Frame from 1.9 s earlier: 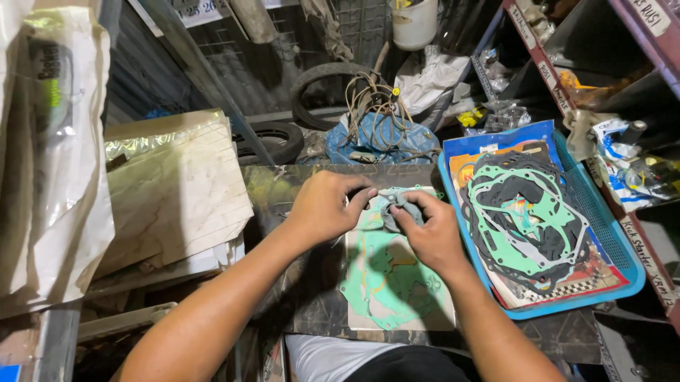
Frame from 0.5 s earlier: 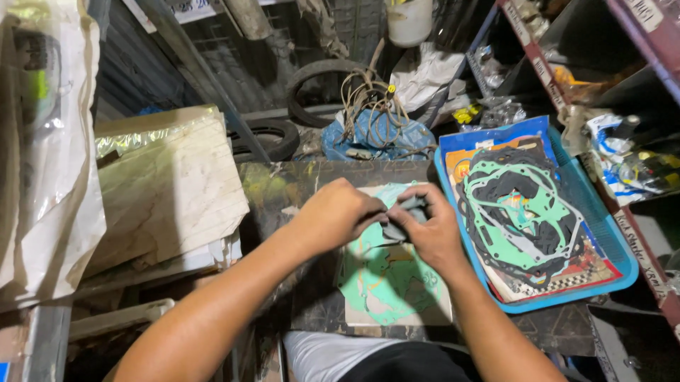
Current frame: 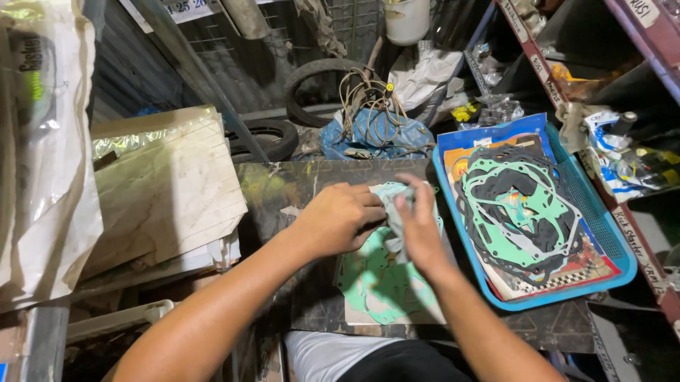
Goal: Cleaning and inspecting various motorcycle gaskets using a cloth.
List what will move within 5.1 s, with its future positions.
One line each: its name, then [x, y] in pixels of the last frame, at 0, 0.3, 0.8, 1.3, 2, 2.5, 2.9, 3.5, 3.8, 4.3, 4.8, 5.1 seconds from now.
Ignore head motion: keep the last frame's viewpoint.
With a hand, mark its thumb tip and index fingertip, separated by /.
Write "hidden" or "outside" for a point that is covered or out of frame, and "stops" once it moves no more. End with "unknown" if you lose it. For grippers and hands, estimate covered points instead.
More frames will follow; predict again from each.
grey cleaning cloth: [396, 212] [390, 203] [394, 201] [405, 199] [421, 189] [396, 211] [446, 184] [427, 189] [406, 206] [432, 237] [477, 253] [492, 240]
thin pale grey gasket: [374, 217] [371, 214] [355, 244] [373, 241] [387, 239] [376, 233] [390, 202] [381, 199] [377, 201] [402, 213] [503, 201] [525, 196]
left hand: [373, 227]/[376, 219] [368, 215]/[362, 216] [371, 214]/[372, 212] [372, 213]/[378, 209] [373, 208]/[378, 206] [374, 205]/[374, 206] [349, 170]/[351, 174] [358, 171]/[362, 179] [359, 173]/[361, 180] [375, 203]/[381, 196] [449, 210]/[457, 200] [469, 196]/[483, 169]
right hand: [398, 196]/[397, 177] [401, 206]/[390, 195] [386, 218]/[386, 214] [408, 200]/[412, 203] [426, 183]/[422, 192] [393, 209]/[395, 216] [459, 180]/[451, 178] [432, 196]/[432, 191] [412, 209]/[411, 204] [433, 243]/[429, 205] [494, 227]/[480, 226] [510, 224]/[496, 228]

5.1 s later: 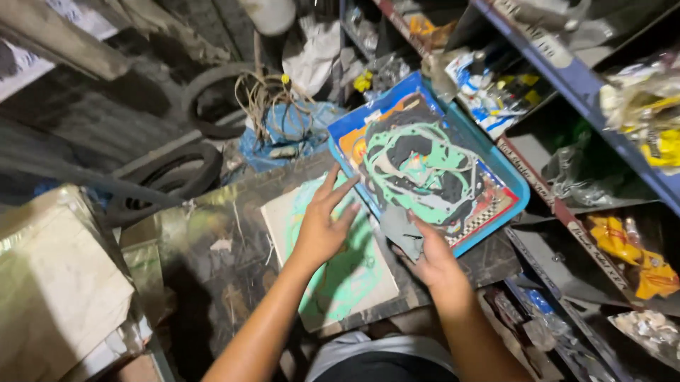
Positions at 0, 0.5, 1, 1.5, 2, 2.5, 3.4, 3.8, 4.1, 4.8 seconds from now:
grey cleaning cloth: [402, 230] [363, 269] [341, 288] [341, 289] [344, 289] [338, 291] [365, 223] [335, 228] [345, 227] [308, 267]
large mint green gasket: [335, 264] [335, 264] [324, 251] [332, 246] [318, 251] [326, 253] [321, 249] [307, 237] [295, 251] [271, 268]
left hand: [356, 207]/[360, 176] [307, 288]/[301, 274] [318, 275]/[311, 265] [318, 267]/[316, 266] [301, 268]/[303, 264] [309, 270]/[315, 268] [299, 261]/[310, 256] [287, 255]/[287, 248] [272, 245]/[271, 244] [274, 273]/[279, 256]
right hand: [412, 211]/[403, 217] [359, 247]/[362, 240] [336, 271]/[339, 257] [334, 265]/[336, 259] [340, 266]/[340, 257] [332, 264]/[330, 264] [393, 213]/[373, 204] [340, 220]/[336, 207] [350, 215]/[347, 205] [307, 251]/[306, 242]

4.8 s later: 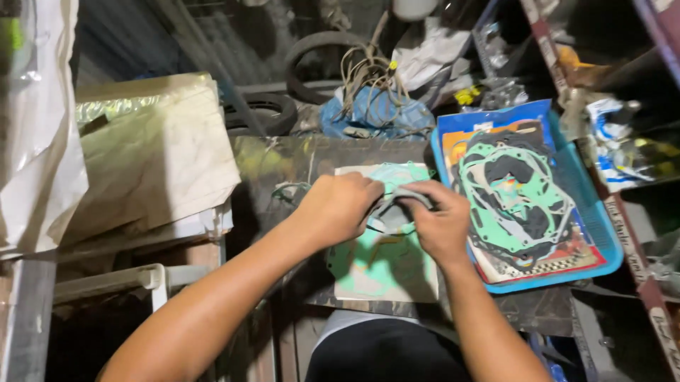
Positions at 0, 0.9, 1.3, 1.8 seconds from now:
grey cleaning cloth: [395, 212] [406, 197] [438, 188] [402, 192]
large mint green gasket: [356, 204] [374, 200] [382, 195] [368, 189]
left hand: [366, 205]/[373, 193] [375, 198]/[375, 195] [368, 193]/[371, 191] [355, 183]/[360, 180]
right hand: [399, 199]/[405, 190] [394, 201]/[396, 197] [422, 192]/[427, 186] [389, 193]/[398, 189]

